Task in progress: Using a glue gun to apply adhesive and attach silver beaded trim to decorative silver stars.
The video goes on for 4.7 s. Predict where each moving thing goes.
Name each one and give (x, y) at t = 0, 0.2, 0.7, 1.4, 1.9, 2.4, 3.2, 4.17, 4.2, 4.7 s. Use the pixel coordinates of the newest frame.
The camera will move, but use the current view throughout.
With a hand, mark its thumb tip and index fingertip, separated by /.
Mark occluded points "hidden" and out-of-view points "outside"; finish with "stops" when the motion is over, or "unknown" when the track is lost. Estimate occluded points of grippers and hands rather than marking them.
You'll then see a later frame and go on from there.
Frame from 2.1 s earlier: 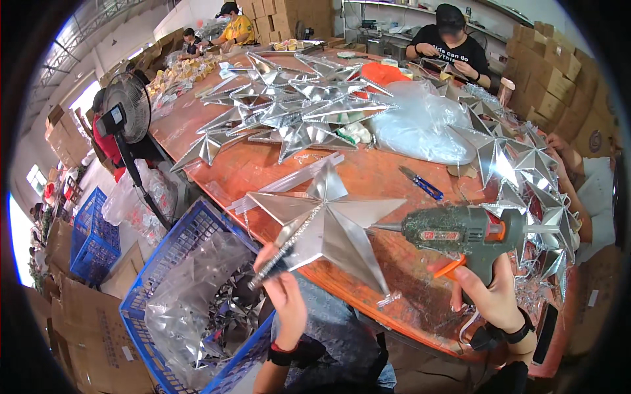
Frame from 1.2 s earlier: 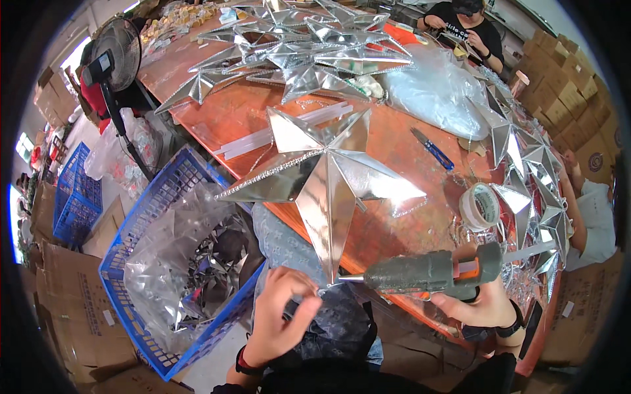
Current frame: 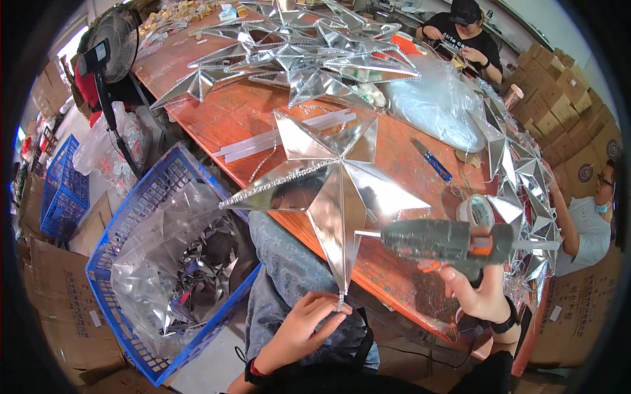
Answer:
green hot glue gun: (447, 242) (435, 225) (434, 225) (424, 168) (423, 174) (481, 198) (484, 207) stops
silver beaded trim strand: (341, 303) (341, 303) (343, 301) (344, 301) (344, 299) (335, 299) (327, 310) (363, 342) (363, 341) (396, 268)
left hand: (341, 319)/(346, 311) (343, 319)/(345, 314) (339, 316)/(341, 310) (339, 314)/(339, 309) (338, 314)/(339, 307) (331, 316)/(333, 311) (333, 330)/(349, 340) (330, 295)/(370, 298) (325, 279)/(367, 281) (320, 264)/(349, 277)
right hand: (442, 271)/(455, 237) (427, 259)/(437, 231) (426, 259)/(433, 241) (419, 205)/(433, 176) (422, 202)/(429, 206) (476, 231)/(483, 222) (519, 241)/(511, 243) outside outside (468, 207)/(477, 201)

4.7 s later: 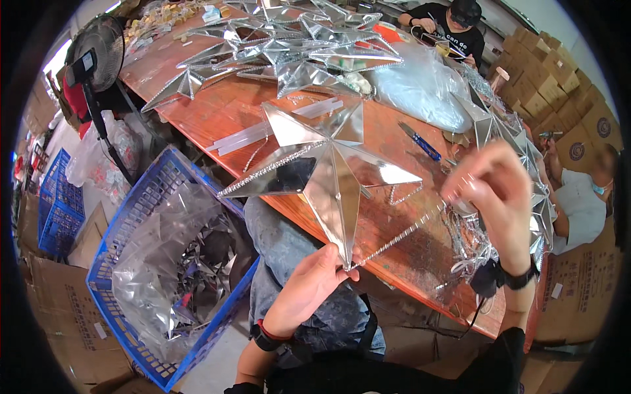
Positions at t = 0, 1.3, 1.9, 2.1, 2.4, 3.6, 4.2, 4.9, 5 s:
silver five-pointed star: (328, 144) (333, 144) (331, 142) (330, 143) (330, 142) (306, 134) (328, 142) (333, 142) (333, 142)
silver beaded trim strand: (399, 236) (350, 199) (350, 199) (349, 200) (350, 200) (293, 165) stops
left hand: (323, 244)/(352, 256) (336, 206)/(344, 177) (335, 198)/(339, 171) (337, 199)/(339, 171) (339, 198)/(341, 169) (269, 227)/(243, 210) (242, 205)/(242, 175) (266, 238)/(275, 221) (299, 257)/(309, 243)
right hand: (463, 175)/(472, 170) (343, 146)/(342, 140) (341, 145)/(340, 138) (342, 145)/(340, 138) (345, 142)/(338, 135) (460, 263)/(459, 261) (478, 220)/(472, 241) (478, 198)/(486, 203) (474, 201)/(480, 202)

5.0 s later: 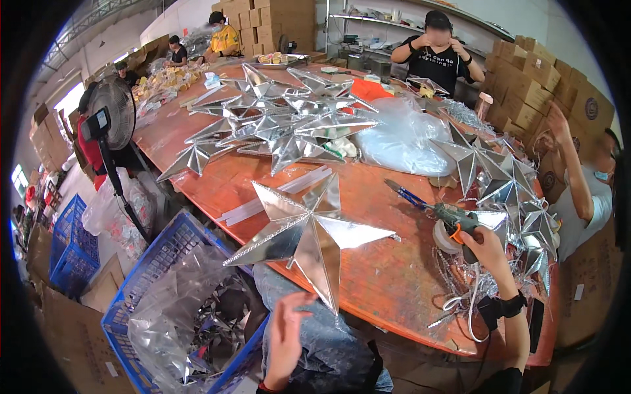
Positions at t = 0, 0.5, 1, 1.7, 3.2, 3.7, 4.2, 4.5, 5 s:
green hot glue gun: (456, 219) (462, 247) (423, 304) (425, 294) (382, 202) (382, 208) (393, 231) (448, 210) (459, 220)
silver beaded trim strand: (337, 321) (337, 321) (342, 326) (347, 327) (353, 322) (354, 321) (351, 322) (345, 329) (335, 340)
left hand: (294, 309)/(303, 297) (337, 324)/(347, 328) (342, 330)/(351, 329) (340, 329)/(352, 330) (348, 327)/(353, 331) (349, 327)/(354, 331) (347, 327)/(352, 330) (350, 337)/(355, 339) (344, 365)/(347, 366)
right hand: (462, 237)/(471, 236) (460, 276)/(463, 258) (423, 330)/(424, 312) (425, 317)/(427, 292) (382, 226)/(388, 230) (386, 231)/(394, 237) (398, 260)/(403, 244) (448, 236)/(454, 236) (469, 227)/(472, 235)

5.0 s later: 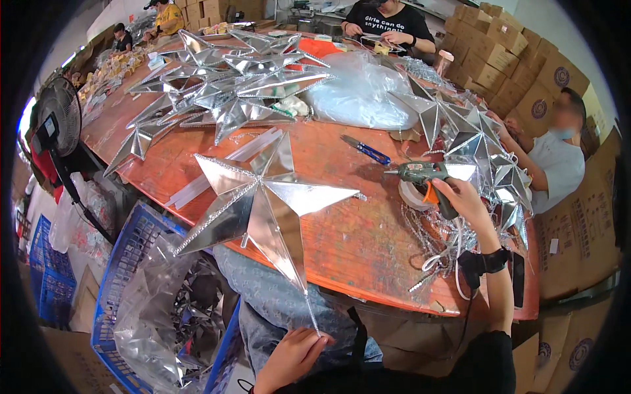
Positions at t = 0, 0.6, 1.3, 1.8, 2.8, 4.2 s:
silver beaded trim strand: (313, 315) (316, 312) (364, 338) (317, 240) (289, 233) (289, 234)
left hand: (327, 343)/(330, 343) (320, 320)/(350, 316) (315, 321)/(361, 308) (282, 270)/(317, 268) (271, 238)/(266, 214) (268, 228)/(258, 201)
right hand: (438, 182)/(441, 190) (370, 337)/(359, 327) (434, 373)/(419, 377) (337, 169)/(330, 157) (270, 183)/(269, 173) (279, 171)/(274, 164)

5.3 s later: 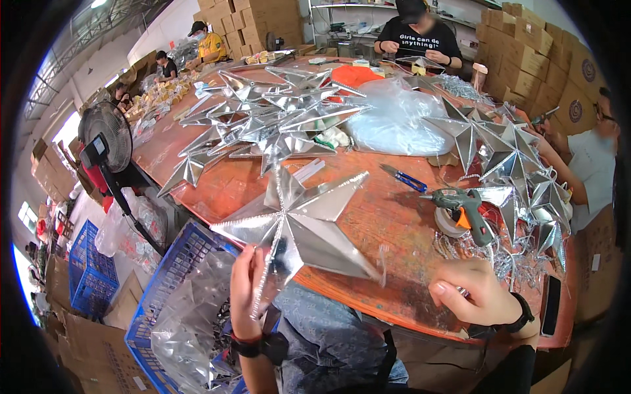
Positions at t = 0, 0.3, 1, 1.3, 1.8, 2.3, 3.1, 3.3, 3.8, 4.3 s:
green hot glue gun: (459, 203) (459, 203) (457, 201) (478, 180) (428, 289) (421, 289) (401, 241) (401, 242) (400, 229) (370, 194)
silver beaded trim strand: (383, 264) (383, 264) (383, 264) (346, 320) (340, 323) (338, 317) (348, 316) stops
left hand: (244, 245)/(257, 252) (244, 236)/(253, 228) (338, 318)/(348, 304) (356, 333)/(371, 336) (346, 344)/(338, 333) (334, 327)/(327, 322) (323, 316)/(311, 296) (323, 315)/(312, 295) (321, 314)/(312, 297) (316, 313)/(312, 302)
right hand: (436, 286)/(440, 297) (464, 231)/(461, 219) (470, 217)/(477, 213) (485, 208)/(484, 199) (431, 321)/(431, 297) (426, 321)/(427, 287) (403, 270)/(410, 242) (405, 270)/(411, 240) (409, 254)/(410, 227) (374, 222)/(379, 207)

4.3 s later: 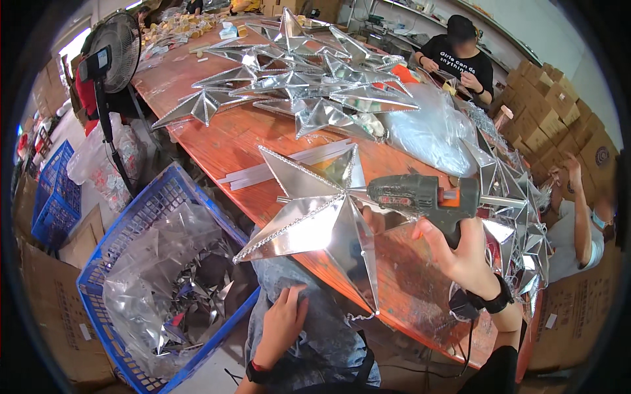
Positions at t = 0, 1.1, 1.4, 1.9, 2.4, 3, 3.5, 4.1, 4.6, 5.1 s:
green hot glue gun: (424, 198) (432, 226) (489, 232) (470, 221) (481, 230) stops
silver beaded trim strand: (359, 317) (359, 317) (359, 317) (366, 310) (368, 331) (374, 328) (379, 329) (426, 335) (418, 271) (367, 258)
left hand: (306, 302)/(303, 290) (303, 301)/(302, 289) (319, 310)/(325, 299) (363, 323)/(363, 309) (375, 361)/(378, 359) (376, 357)/(389, 363) (383, 359)/(394, 369) (345, 284)/(372, 292) (346, 288)/(368, 299) (357, 306)/(360, 306)
right hand: (421, 228)/(427, 214) (431, 261)/(440, 235) (487, 260)/(496, 251) (480, 232)/(485, 237) (428, 340)/(421, 331) (402, 372)/(400, 359) (417, 371)/(402, 371) (474, 362)/(475, 351) (447, 215)/(451, 203) (366, 201)/(369, 197)

